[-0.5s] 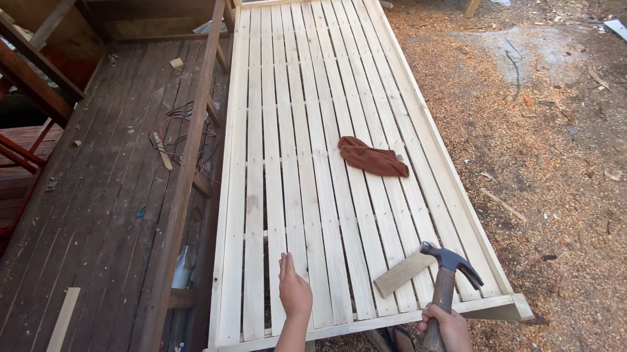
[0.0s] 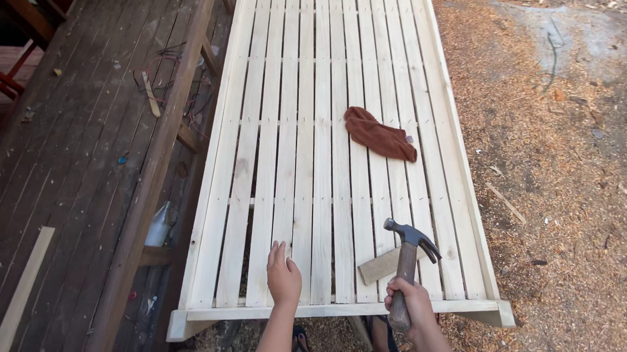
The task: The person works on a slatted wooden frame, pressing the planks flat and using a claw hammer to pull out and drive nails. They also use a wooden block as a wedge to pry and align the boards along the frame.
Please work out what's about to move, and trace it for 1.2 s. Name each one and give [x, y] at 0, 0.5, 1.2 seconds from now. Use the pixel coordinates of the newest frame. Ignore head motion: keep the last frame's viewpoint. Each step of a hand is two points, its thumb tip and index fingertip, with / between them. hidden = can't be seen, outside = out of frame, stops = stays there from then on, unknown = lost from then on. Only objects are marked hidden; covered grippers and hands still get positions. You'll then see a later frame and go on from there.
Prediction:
claw hammer with wooden handle: [406, 267] [371, 251] [370, 234]
small wooden block: [390, 263] [390, 263] [371, 271]
left hand: [288, 258]/[283, 241] [304, 290]/[289, 273] [356, 286]/[346, 275]
right hand: [392, 282]/[391, 284] [371, 272]/[373, 270] [370, 245]/[382, 246]

